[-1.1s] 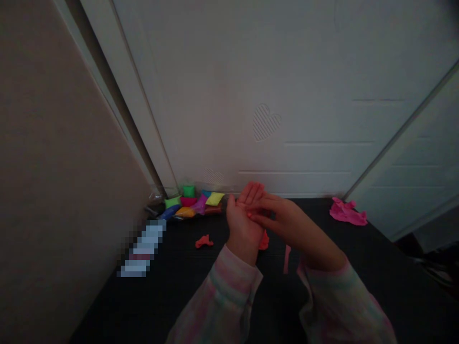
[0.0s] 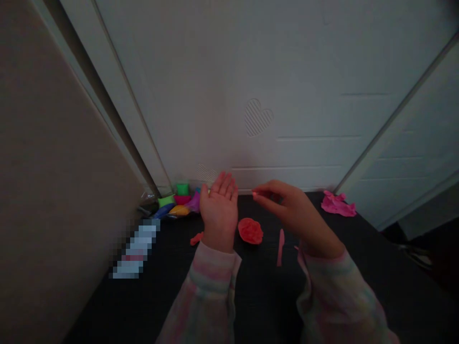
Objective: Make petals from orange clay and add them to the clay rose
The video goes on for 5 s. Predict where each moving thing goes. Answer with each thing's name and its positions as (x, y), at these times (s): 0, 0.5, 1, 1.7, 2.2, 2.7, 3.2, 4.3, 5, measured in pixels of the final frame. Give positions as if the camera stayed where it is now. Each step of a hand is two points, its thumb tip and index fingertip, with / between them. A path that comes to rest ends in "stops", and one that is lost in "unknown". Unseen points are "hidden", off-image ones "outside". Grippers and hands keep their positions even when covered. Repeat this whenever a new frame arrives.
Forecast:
left hand: (205, 183)/(225, 173) (182, 183)/(200, 169) (182, 183)/(200, 170) (170, 177)/(181, 166) (221, 239)/(225, 235) (225, 250)/(226, 239) (226, 253)/(225, 246) (221, 250)/(228, 252) (218, 243)/(223, 242)
right hand: (254, 197)/(250, 195) (250, 220)/(245, 221) (253, 218)/(246, 219) (234, 229)/(229, 222) (220, 254)/(221, 243) (220, 249)/(220, 239) (220, 247)/(221, 242) (229, 243)/(229, 246) (227, 247)/(227, 247)

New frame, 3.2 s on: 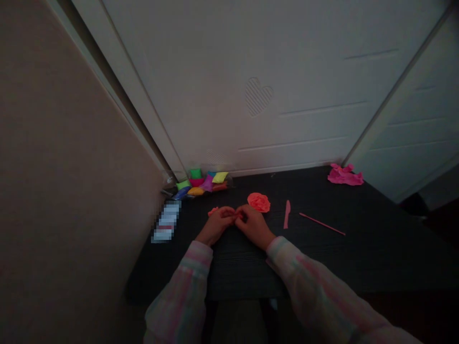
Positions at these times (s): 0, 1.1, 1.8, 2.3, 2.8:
left hand: (237, 220)/(236, 215) (234, 220)/(240, 221) (230, 214)/(235, 214) (228, 213)/(232, 212) (227, 212)/(230, 210)
right hand: (232, 216)/(233, 213) (239, 212)/(239, 214) (238, 215)/(238, 215) (242, 209)/(239, 210) (238, 212)/(235, 215)

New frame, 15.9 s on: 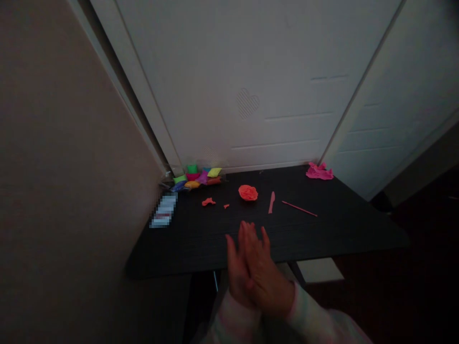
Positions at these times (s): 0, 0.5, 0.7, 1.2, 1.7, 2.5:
tiny orange clay ball: hidden hidden hidden (250, 254) (247, 240) (261, 187)
right hand: (239, 290)/(239, 234) (233, 293)/(229, 240) (223, 299)/(223, 242) (275, 237)/(267, 222) (246, 242)/(245, 243) (261, 189)/(260, 189)

